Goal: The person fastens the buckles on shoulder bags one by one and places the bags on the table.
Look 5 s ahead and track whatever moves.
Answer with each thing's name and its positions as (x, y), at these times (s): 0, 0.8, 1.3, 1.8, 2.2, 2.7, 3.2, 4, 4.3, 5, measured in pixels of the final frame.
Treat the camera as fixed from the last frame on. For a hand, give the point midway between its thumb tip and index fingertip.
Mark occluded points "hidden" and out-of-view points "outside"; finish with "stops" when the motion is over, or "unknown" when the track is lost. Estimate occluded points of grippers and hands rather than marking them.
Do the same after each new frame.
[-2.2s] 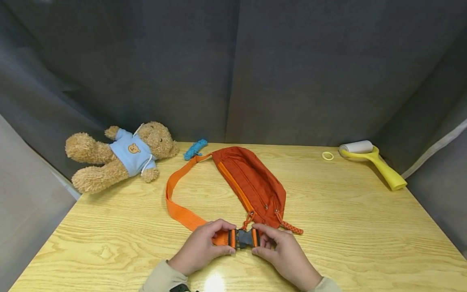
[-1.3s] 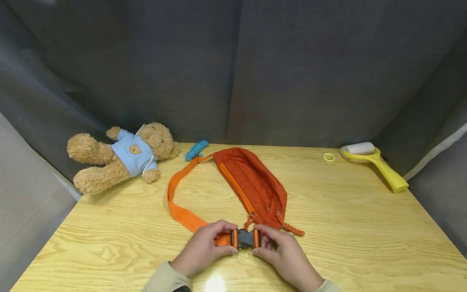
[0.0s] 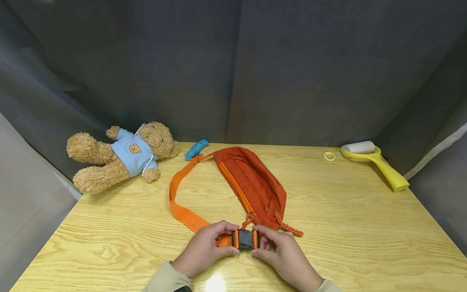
right hand: (257, 238) (258, 238) (258, 238) (260, 236) (260, 237) (260, 236) (260, 238) (263, 237) (264, 236) (267, 231)

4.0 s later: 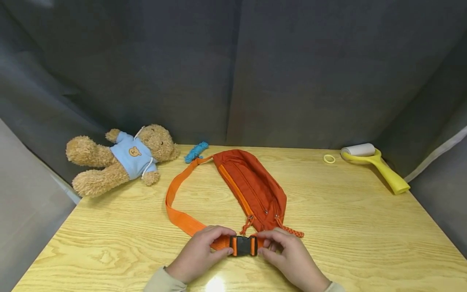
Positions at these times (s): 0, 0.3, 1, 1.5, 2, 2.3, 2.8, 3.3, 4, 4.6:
left hand: (242, 239) (242, 238) (239, 237) (236, 231) (234, 229) (232, 228) (231, 228) (229, 228) (226, 226) (225, 224)
right hand: (263, 241) (264, 239) (267, 235) (269, 231) (270, 230) (271, 231) (273, 231) (275, 232) (279, 232) (283, 233)

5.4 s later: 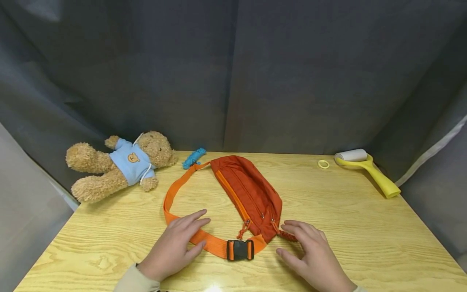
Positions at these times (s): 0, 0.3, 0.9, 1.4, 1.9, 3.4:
right hand: (284, 235) (285, 235) (286, 236) (288, 236) (291, 235) (295, 238)

